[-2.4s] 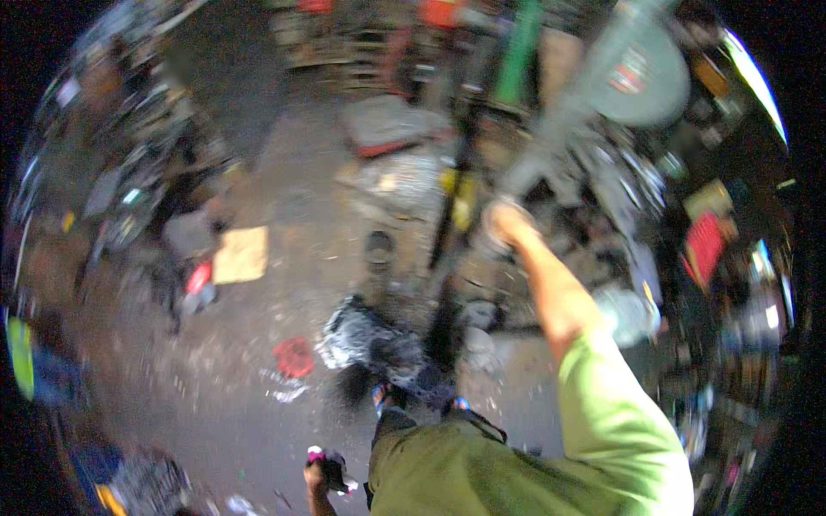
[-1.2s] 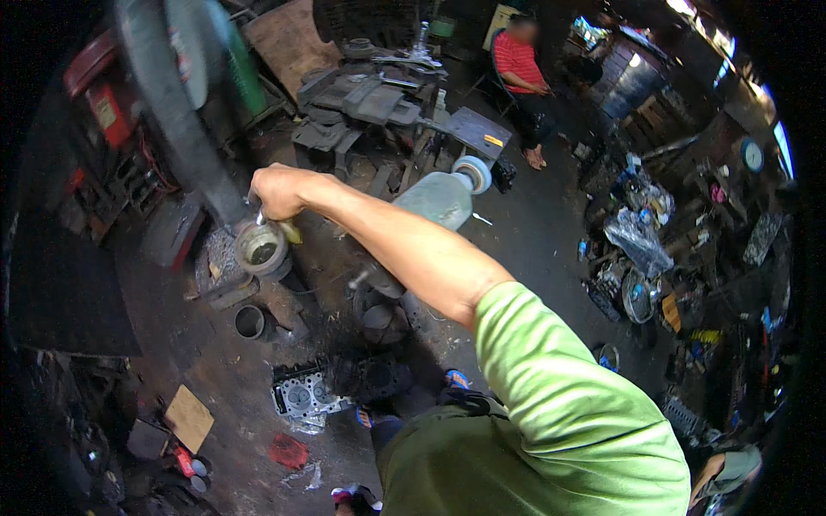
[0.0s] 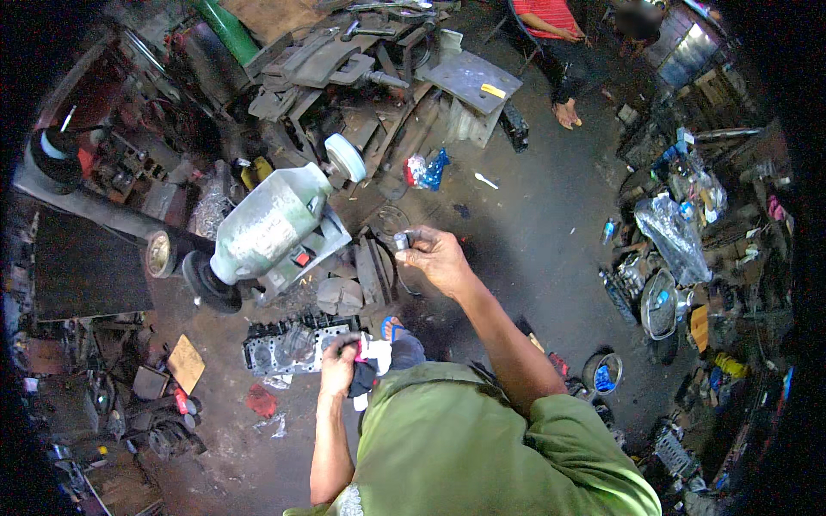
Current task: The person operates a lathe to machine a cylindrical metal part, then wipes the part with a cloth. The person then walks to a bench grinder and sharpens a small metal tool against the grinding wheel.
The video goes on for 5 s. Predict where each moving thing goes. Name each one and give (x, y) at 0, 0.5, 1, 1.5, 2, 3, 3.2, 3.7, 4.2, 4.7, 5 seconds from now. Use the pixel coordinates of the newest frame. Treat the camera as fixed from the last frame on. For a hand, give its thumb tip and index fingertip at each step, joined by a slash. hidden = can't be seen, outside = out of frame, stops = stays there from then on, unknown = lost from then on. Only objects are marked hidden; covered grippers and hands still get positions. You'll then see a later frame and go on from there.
small cylindrical metal part: (401, 241) (400, 224) (332, 194) (166, 241) hidden hidden hidden hidden (233, 65) (391, 212) (376, 204)
black, white and pink cloth: (366, 362) (397, 294) (384, 349) (442, 437) (443, 424) (428, 429) (429, 431) (430, 432) (388, 411) (409, 256) (398, 240)
left hand: (352, 346)/(357, 340) (384, 264)/(383, 260) (361, 346)/(357, 347) (422, 440)/(423, 444) (426, 431)/(424, 430) (423, 429)/(423, 436) (425, 431)/(423, 438) (420, 428)/(418, 431) (370, 399)/(373, 394) (386, 234)/(380, 234) (379, 219)/(370, 214)
right hand: (398, 257)/(397, 240) (402, 225)/(392, 219) (342, 204)/(320, 180) (168, 231)/(160, 239) (190, 239)/(190, 241) (198, 240)/(198, 242) (198, 242)/(197, 244) (181, 244)/(181, 240) (239, 76)/(239, 62) (390, 215)/(384, 213) (378, 208)/(374, 200)

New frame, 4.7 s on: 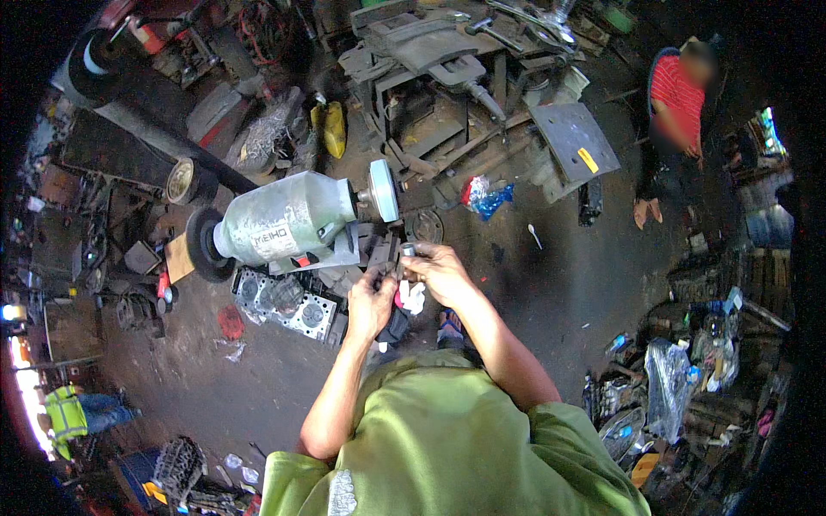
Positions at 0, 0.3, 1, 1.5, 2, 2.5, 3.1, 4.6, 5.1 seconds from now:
small cylindrical metal part: (409, 254) (398, 241) (393, 231) (396, 231) (394, 230) (399, 236) (399, 230) (398, 227) (406, 238)
black, white and pink cloth: (403, 306) (401, 286) (396, 275) (399, 273) (400, 272) (401, 279) (408, 276) (403, 266) (413, 281)
left hand: (392, 276)/(389, 268) (393, 257)/(389, 245) (393, 246)/(389, 237) (396, 243)/(388, 234) (394, 243)/(387, 233) (396, 251)/(391, 239) (402, 248)/(396, 238) (397, 242)/(395, 232) (407, 251)/(397, 240)
right hand: (406, 258)/(402, 251) (397, 246)/(399, 235) (394, 236)/(392, 232) (401, 233)/(394, 229) (401, 232)/(394, 229) (398, 244)/(395, 235) (403, 235)/(401, 230) (401, 230)/(396, 227) (411, 243)/(403, 235)

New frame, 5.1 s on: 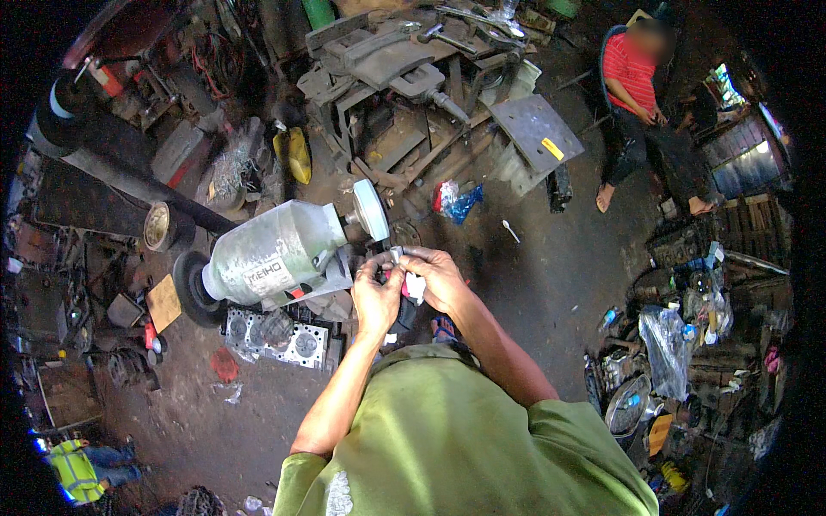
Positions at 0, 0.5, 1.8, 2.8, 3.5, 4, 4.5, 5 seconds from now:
small cylindrical metal part: (396, 254) (393, 251) (382, 245) (379, 257) (387, 263) (385, 251) stops
black, white and pink cloth: (409, 295) (405, 296) (397, 286) (392, 295) (397, 300) (401, 295) (398, 288) (398, 288)
right hand: (402, 258)/(393, 251) (394, 258)/(390, 251) (386, 247)/(381, 246) (384, 263)/(376, 257) (389, 273)/(387, 260) (388, 256)/(385, 251) (388, 244)/(382, 245) (391, 246)/(381, 247)

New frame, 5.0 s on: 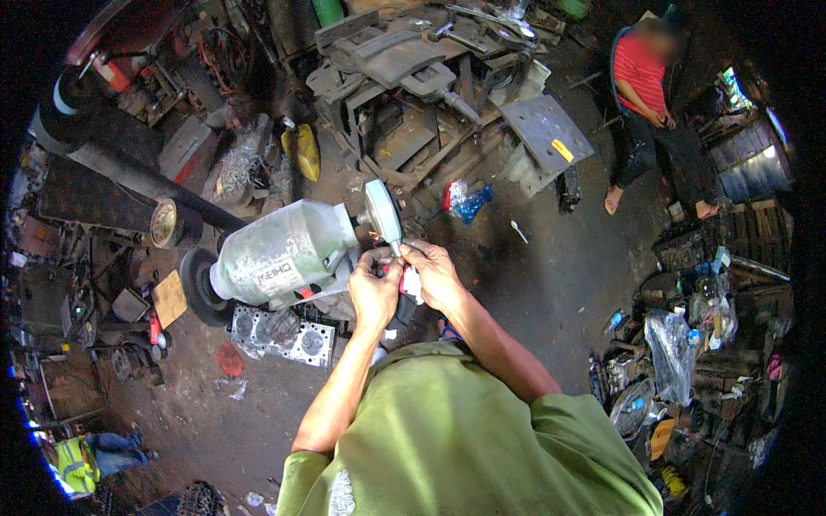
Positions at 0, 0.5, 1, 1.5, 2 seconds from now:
small cylindrical metal part: (396, 248) (390, 249) (396, 296) (354, 329) (347, 382)
black, white and pink cloth: (408, 289) (403, 291) (351, 331) (351, 391) (445, 466)
left hand: (399, 260)/(390, 254) (394, 263)/(387, 256) (323, 308)/(328, 309) (334, 373)/(332, 376) (421, 464)/(432, 471)
right hand: (402, 246)/(392, 248) (398, 250)/(389, 249) (403, 299)/(394, 287) (358, 341)/(346, 325) (349, 387)/(339, 378)

